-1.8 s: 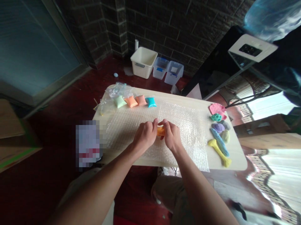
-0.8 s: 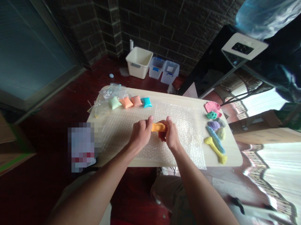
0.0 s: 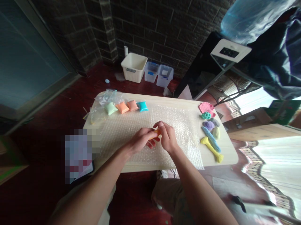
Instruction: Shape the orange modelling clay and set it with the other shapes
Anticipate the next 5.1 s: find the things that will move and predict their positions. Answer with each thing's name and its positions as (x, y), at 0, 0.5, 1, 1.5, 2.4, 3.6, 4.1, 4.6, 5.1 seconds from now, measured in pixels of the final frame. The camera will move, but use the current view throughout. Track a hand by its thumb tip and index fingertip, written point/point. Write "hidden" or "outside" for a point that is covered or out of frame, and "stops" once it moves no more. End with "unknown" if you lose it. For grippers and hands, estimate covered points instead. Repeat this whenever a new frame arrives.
orange modelling clay: (159, 133) (152, 139) (148, 140) (152, 141) (154, 142) (154, 138) (151, 141) (151, 138) hidden
left hand: (158, 133)/(159, 138) (157, 146)/(156, 147) (152, 143)/(152, 141) (153, 141)/(154, 145) (153, 139)/(156, 135) (155, 142)/(156, 142) (154, 143)/(153, 144) (154, 142)/(154, 141) (152, 141)/(152, 144)
right hand: (160, 123)/(154, 131) (153, 131)/(152, 136) (148, 129)/(149, 137) (152, 127)/(145, 126) (152, 125)/(157, 139) (153, 125)/(159, 138) (149, 132)/(150, 137) (152, 127)/(158, 139) (147, 130)/(152, 141)

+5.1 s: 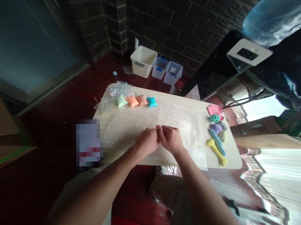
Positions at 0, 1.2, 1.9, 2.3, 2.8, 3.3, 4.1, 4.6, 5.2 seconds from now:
orange modelling clay: hidden (166, 126) (162, 126) (164, 128) (164, 126) (165, 124) (152, 125) (159, 126) (158, 132)
left hand: (160, 137)/(159, 140) (171, 126)/(168, 124) (166, 128)/(164, 128) (168, 134)/(162, 135) (168, 128)/(163, 131) (171, 128)/(169, 124) (154, 106)/(154, 124) (157, 110)/(160, 132) (158, 113)/(164, 127)
right hand: (158, 126)/(161, 137) (174, 118)/(162, 130) (168, 120)/(165, 125) (170, 118)/(166, 124) (172, 116)/(167, 129) unknown

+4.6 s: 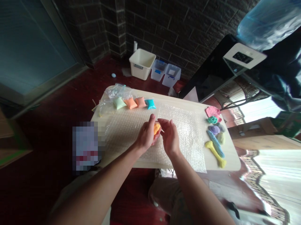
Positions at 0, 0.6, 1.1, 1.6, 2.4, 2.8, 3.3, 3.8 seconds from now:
orange modelling clay: (157, 128) (155, 135) (166, 133) (167, 138) (167, 133) (166, 136) (161, 137) (161, 136)
left hand: (154, 113)/(158, 134) (156, 115)/(162, 130) (165, 145)/(165, 143) (163, 142)/(166, 141) (164, 142)/(165, 140) (167, 143)/(165, 144) (165, 142)/(164, 142) (162, 139)/(162, 141)
right hand: (171, 119)/(158, 122) (159, 124)/(156, 123) (170, 118)/(168, 124) (175, 118)/(176, 129) (176, 117)/(172, 125) (170, 121)/(162, 124) (160, 124)/(163, 136) (159, 126)/(161, 136)

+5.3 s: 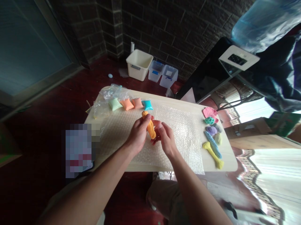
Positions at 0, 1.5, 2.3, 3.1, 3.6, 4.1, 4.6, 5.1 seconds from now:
orange modelling clay: (150, 126) (156, 120) (156, 121) (157, 122) (153, 121) (157, 123) (153, 120) (156, 122)
left hand: (153, 113)/(154, 119) (154, 118)/(150, 111) (156, 120)/(150, 115) (155, 119)/(150, 115) (157, 122)/(153, 116) stops
right hand: (157, 124)/(154, 130) (159, 123)/(160, 120) (159, 124)/(161, 119) (160, 125)/(162, 122) (157, 125)/(157, 124) (155, 127)/(154, 127) (159, 124)/(158, 125) (156, 126)/(158, 122)

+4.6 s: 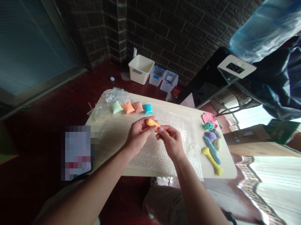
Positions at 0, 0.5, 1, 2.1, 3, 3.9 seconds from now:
orange modelling clay: (153, 124) (156, 126) (155, 126) (159, 130) (160, 137) (151, 131)
left hand: (159, 126)/(155, 119) (157, 125)/(154, 120) (154, 123)/(150, 117) (162, 134)/(161, 137) (160, 139)/(160, 142) (163, 134)/(155, 142)
right hand: (159, 128)/(158, 129) (156, 130)/(158, 126) (159, 128)/(160, 126) (164, 127)/(161, 122) (161, 129)/(164, 141) (168, 127)/(157, 132)

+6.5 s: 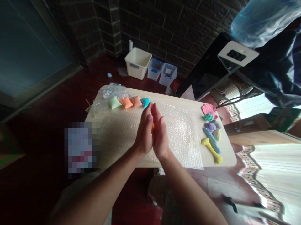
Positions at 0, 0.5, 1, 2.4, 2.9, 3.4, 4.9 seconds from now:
orange modelling clay: (153, 128) (140, 128) (152, 131) (161, 125) (160, 127) (160, 130) (152, 132)
left hand: (149, 114)/(155, 105) (131, 106)/(140, 96) (143, 123)/(157, 112) (156, 134)/(160, 122) (155, 135)/(157, 136) (156, 136)/(158, 135) (155, 132)/(155, 134)
right hand: (162, 116)/(153, 103) (143, 130)/(143, 105) (167, 103)/(155, 92) (173, 106)/(162, 117) (162, 111)/(161, 121) (167, 112)/(167, 120) (151, 121)/(160, 133)

